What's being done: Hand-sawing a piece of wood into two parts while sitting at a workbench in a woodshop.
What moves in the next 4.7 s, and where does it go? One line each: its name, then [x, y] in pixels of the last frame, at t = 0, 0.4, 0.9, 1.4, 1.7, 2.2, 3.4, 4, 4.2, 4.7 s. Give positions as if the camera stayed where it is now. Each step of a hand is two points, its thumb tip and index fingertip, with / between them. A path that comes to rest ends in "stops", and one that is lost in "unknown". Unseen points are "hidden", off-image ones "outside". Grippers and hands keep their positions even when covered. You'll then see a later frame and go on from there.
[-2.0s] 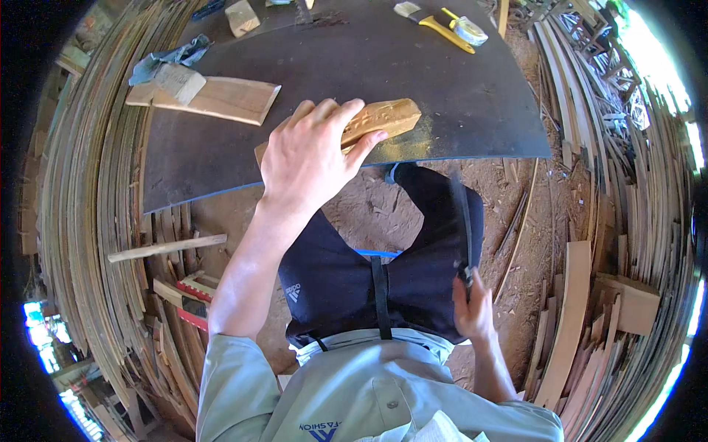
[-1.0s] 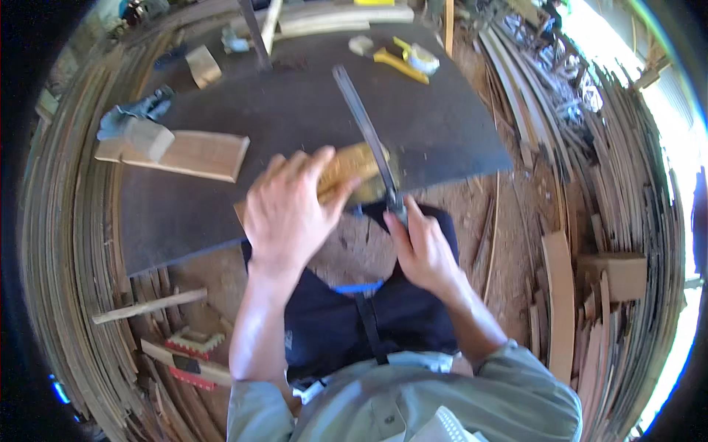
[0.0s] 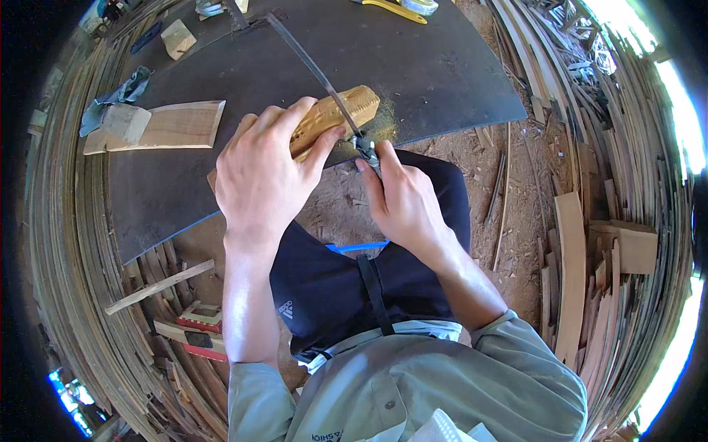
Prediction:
hand saw with black handle: [344, 113] [333, 115] [328, 122] [324, 121] [324, 120] [325, 119] [321, 118] [331, 139] [403, 213] [354, 107]
left hand: [336, 132]/[307, 103] [335, 132]/[308, 105] [333, 134]/[305, 104] [330, 134]/[304, 105] [329, 134]/[303, 105] [330, 135]/[304, 106] [320, 135]/[302, 104] [326, 130]/[299, 104] [329, 130]/[298, 101] [337, 132]/[308, 104]
right hand: [361, 169]/[377, 163] [360, 172]/[377, 167] [356, 177]/[372, 168] [354, 175]/[370, 168] [353, 175]/[371, 168] [352, 175]/[370, 168] [349, 168]/[366, 163] [361, 198]/[376, 191] [411, 253]/[420, 249] [360, 161]/[373, 157]

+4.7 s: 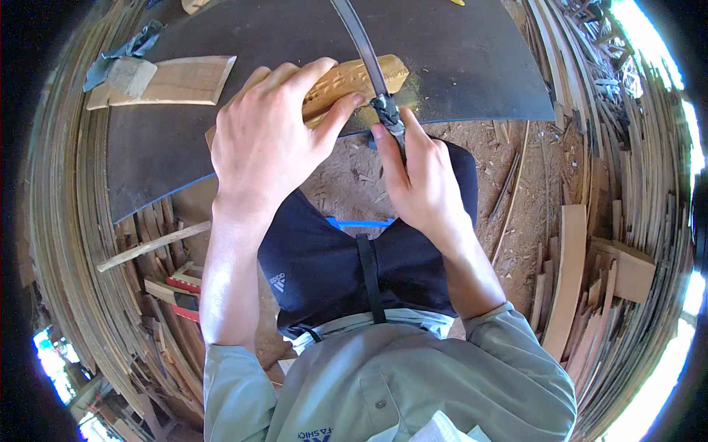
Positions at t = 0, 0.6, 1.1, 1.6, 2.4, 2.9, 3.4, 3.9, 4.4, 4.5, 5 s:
hand saw with black handle: [376, 75] [371, 78] [376, 81] [393, 77] [399, 114] [423, 112] [415, 75] [358, 86] [348, 94] stops
right hand: [375, 134]/[390, 132] [369, 131]/[388, 130] [367, 133]/[386, 135] [378, 133]/[390, 129] [393, 178]/[402, 177] [402, 172]/[411, 168] [388, 135]/[409, 134] [372, 147]/[390, 141] [366, 157]/[386, 150] [366, 157]/[387, 151] [362, 151]/[384, 146]

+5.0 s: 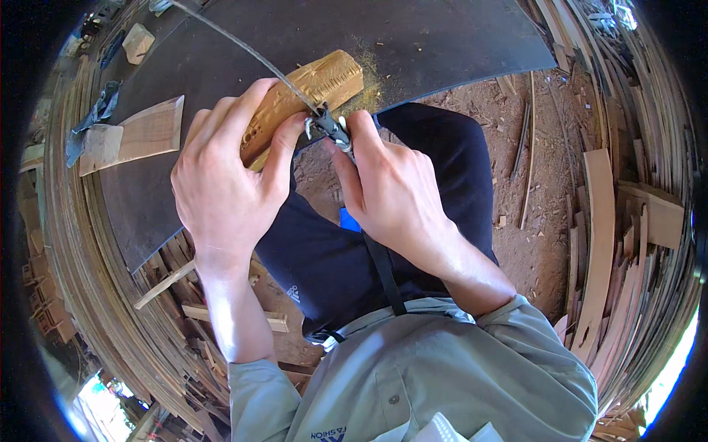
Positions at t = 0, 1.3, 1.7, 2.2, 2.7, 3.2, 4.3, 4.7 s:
golden-brown wood block: [271, 114] [276, 111] [272, 105] [285, 100] [242, 93] [259, 88] [243, 110] [224, 107]
hand saw with black handle: [297, 92] [311, 67] [357, 124] [455, 125] [423, 115] [409, 116] [415, 119] [333, 107]
left hand: [298, 116]/[273, 84] [306, 110]/[269, 80] [300, 105]/[265, 83] [311, 91]/[275, 73] [263, 85]/[235, 75] [286, 75]/[248, 75] [310, 68]/[251, 85] [255, 106]/[227, 85]
right hand: [333, 154]/[355, 142] [339, 136]/[360, 127] [381, 191]/[391, 167] [444, 191]/[445, 194] [414, 185]/[422, 184] [401, 186]/[410, 180] [406, 191]/[417, 183] [370, 181]/[382, 169]

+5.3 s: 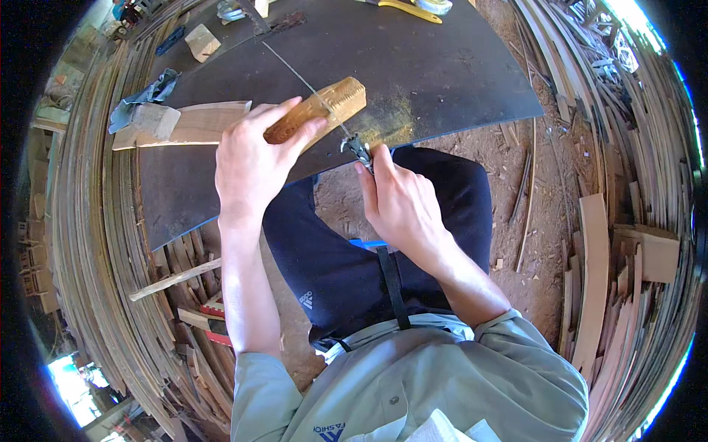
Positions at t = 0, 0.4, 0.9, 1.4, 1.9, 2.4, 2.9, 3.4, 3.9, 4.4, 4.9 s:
golden-brown wood block: [301, 117] [296, 118] [298, 121] [308, 119] [312, 122] [319, 117] [320, 122] [326, 129] [311, 114] [305, 111] [295, 123]
hand saw with black handle: [336, 118] [342, 130] [391, 149] [338, 109] [403, 192] [351, 105] [347, 104] [384, 155] [386, 121] [444, 119] [494, 129]
left hand: [321, 123]/[295, 103] [320, 120]/[291, 101] [320, 127]/[294, 105] [326, 129]/[301, 106] [329, 124]/[303, 103] [334, 126]/[306, 103] [336, 132]/[310, 105] [337, 134]/[314, 111] [327, 118]/[300, 101] [332, 107]/[305, 103] [391, 107]/[398, 99]
right hand: [359, 169]/[378, 169] [365, 186]/[379, 183] [403, 206]/[414, 203] [353, 154]/[370, 155] [417, 246]/[426, 240] [367, 158]/[381, 158] [358, 153]/[375, 157] [392, 209]/[396, 202] [392, 181]/[404, 179] [428, 169]/[435, 173] [467, 170]/[472, 177]

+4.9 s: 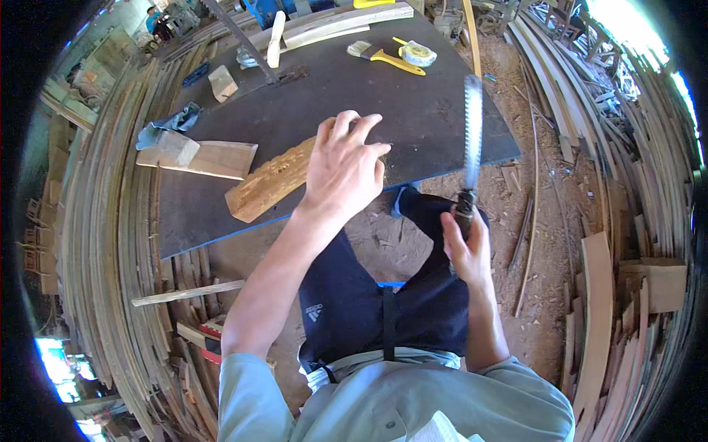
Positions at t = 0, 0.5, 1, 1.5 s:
golden-brown wood block: [297, 167] [297, 167] [318, 157] [312, 156]
hand saw with black handle: [470, 177] [498, 191] [455, 187] [331, 159]
left hand: [372, 159]/[380, 151] [399, 189]/[387, 190] [324, 170]/[299, 142] [317, 168]/[295, 150]
right hand: [444, 215]/[449, 222] [475, 229]/[477, 236] [435, 234]/[434, 238] [340, 202]/[358, 203]

